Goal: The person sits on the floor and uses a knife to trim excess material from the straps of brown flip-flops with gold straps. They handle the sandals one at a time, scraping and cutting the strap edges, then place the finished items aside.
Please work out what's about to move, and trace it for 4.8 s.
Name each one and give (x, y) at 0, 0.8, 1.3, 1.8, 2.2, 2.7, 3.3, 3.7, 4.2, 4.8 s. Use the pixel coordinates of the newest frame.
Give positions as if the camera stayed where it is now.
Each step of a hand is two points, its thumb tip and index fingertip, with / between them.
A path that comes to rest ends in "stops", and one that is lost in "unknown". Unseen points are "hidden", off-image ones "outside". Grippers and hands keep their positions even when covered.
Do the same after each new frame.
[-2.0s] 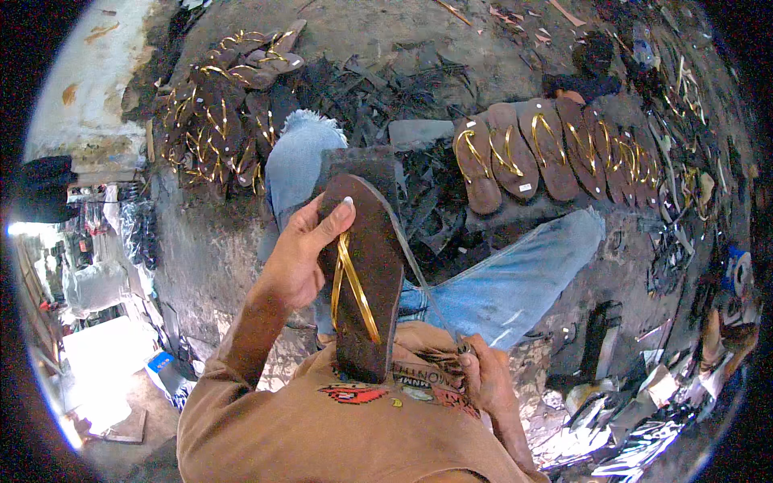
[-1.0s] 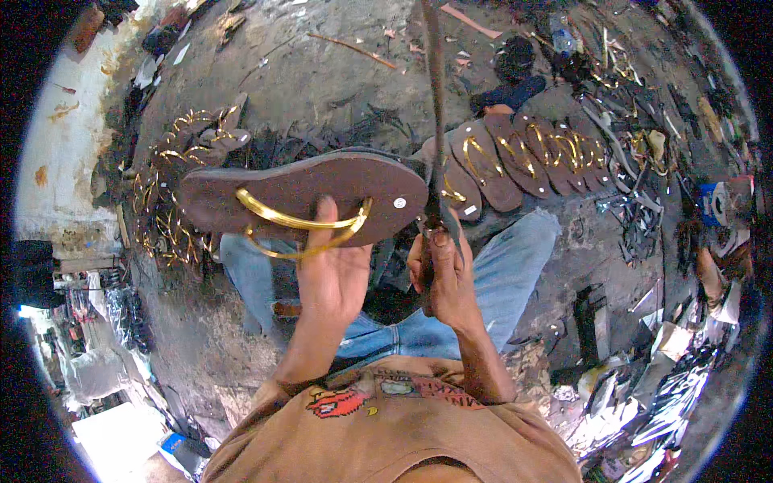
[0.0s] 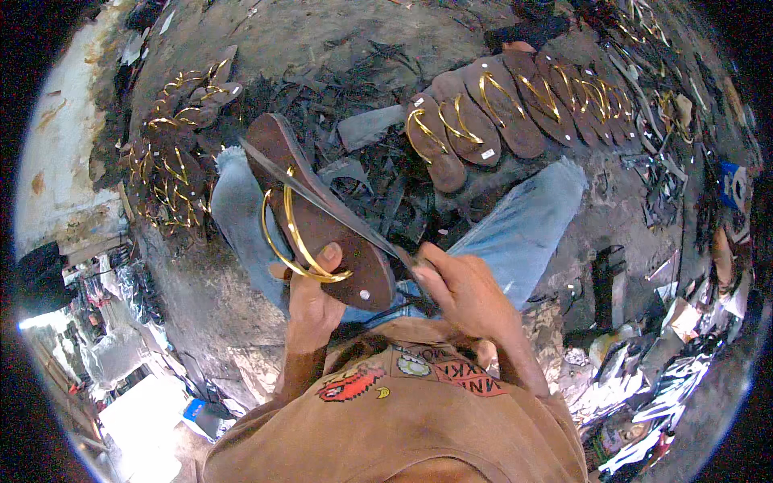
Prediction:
long knife: (356, 223) (623, 209) (546, 148) (436, 168) (423, 196) (420, 165) (413, 105) (405, 43) (416, 136) (344, 215)
brown gold-strap flip-flop with round sticker: (320, 217) (232, 173) (184, 147) stops
brown gold-strap flip-flop with rectangular label: (434, 145) (434, 145) (407, 90) (386, 98) (386, 107) (384, 105) (346, 147) (369, 245) (292, 281) (304, 286)
rubber sheet with row of flip-flops: (531, 109) (531, 109) (541, 102) (512, 98) (510, 101) (513, 100) (521, 106) stops
left hand: (337, 251)/(340, 227) (428, 149)/(419, 156) (424, 101)/(414, 111) (394, 99)/(396, 110) (397, 112)/(394, 120) (393, 110)/(397, 118) (368, 188)/(351, 167) (343, 194)/(326, 160) (251, 181)/(265, 167) (282, 219)/(292, 204)
right hand: (420, 274)/(430, 270) (599, 236)/(566, 234) (513, 211)/(508, 204) (440, 233)/(446, 235) (423, 179)/(425, 174) (405, 154)/(413, 146) (362, 122)/(356, 146) (370, 160)/(374, 144) (432, 224)/(415, 215) (396, 274)/(408, 264)

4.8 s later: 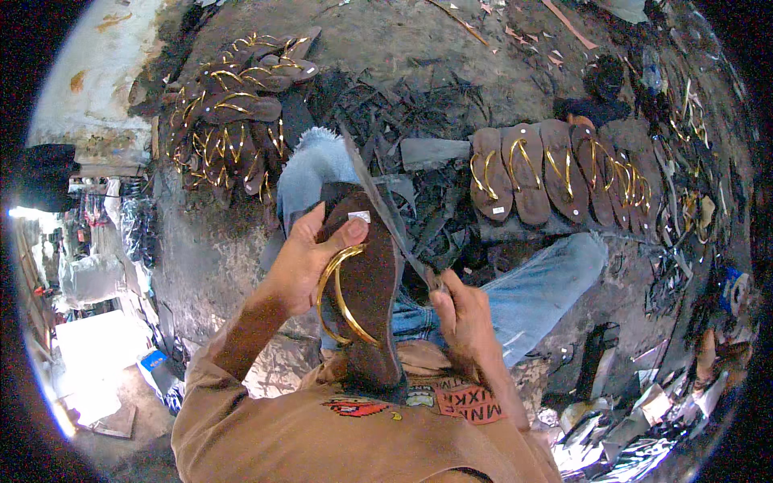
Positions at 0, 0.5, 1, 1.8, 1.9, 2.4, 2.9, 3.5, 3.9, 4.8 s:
long knife: (396, 229) (350, 191) (512, 130) (554, 141) (639, 168) (511, 240) (496, 210) (488, 215) (415, 266) (484, 160)
brown gold-strap flip-flop with rectangular label: (362, 287) (355, 281) (383, 280) (422, 265) (440, 213) (459, 134) (438, 187) (373, 209) (366, 214) (393, 273)
left hand: (356, 217)/(362, 205) (350, 214)/(356, 205) (367, 206)/(373, 177) (450, 204)/(457, 179) (441, 181)/(457, 168) (462, 127)/(464, 119) (449, 193)/(448, 178) (388, 245)/(388, 228) (370, 240)/(374, 232) (378, 189)/(400, 192)
right hand: (430, 298)/(440, 291) (407, 241)/(422, 235) (460, 211)/(440, 207) (504, 206)/(504, 194) (534, 188)/(534, 181) (512, 319)/(506, 311) (508, 295)/(516, 292) (483, 231)/(474, 229) (452, 328)/(456, 318) (461, 248)/(469, 225)

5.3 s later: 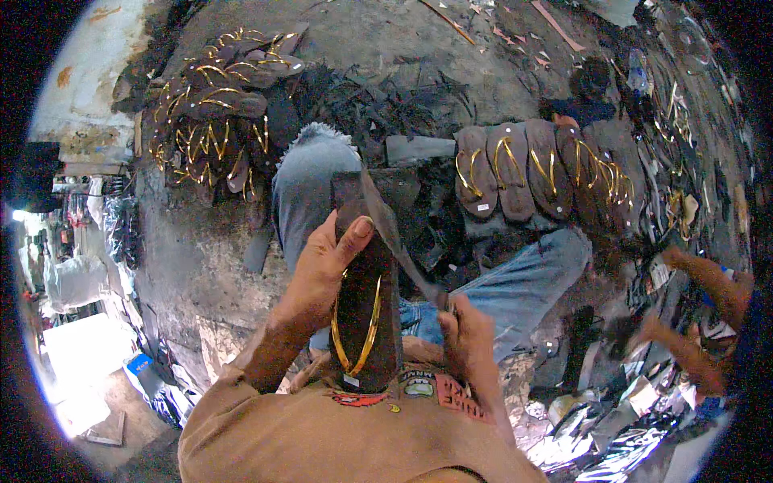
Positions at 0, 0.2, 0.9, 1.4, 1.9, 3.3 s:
long knife: (405, 257) (362, 193) (507, 123) (440, 210) (378, 223) (542, 196)
brown gold-strap flip-flop with rectangular label: (366, 296) (362, 292) (405, 145) (402, 216) (371, 223) (428, 280)
left hand: (365, 216)/(373, 212) (373, 225)/(375, 216) (450, 153)/(442, 133) (434, 248)/(429, 219) (400, 282)/(393, 241) (428, 241)/(424, 219)
right hand: (440, 312)/(451, 312) (430, 266)/(443, 255) (494, 219)/(485, 216) (487, 304)/(489, 296) (446, 304)/(451, 287) (442, 289)/(460, 254)

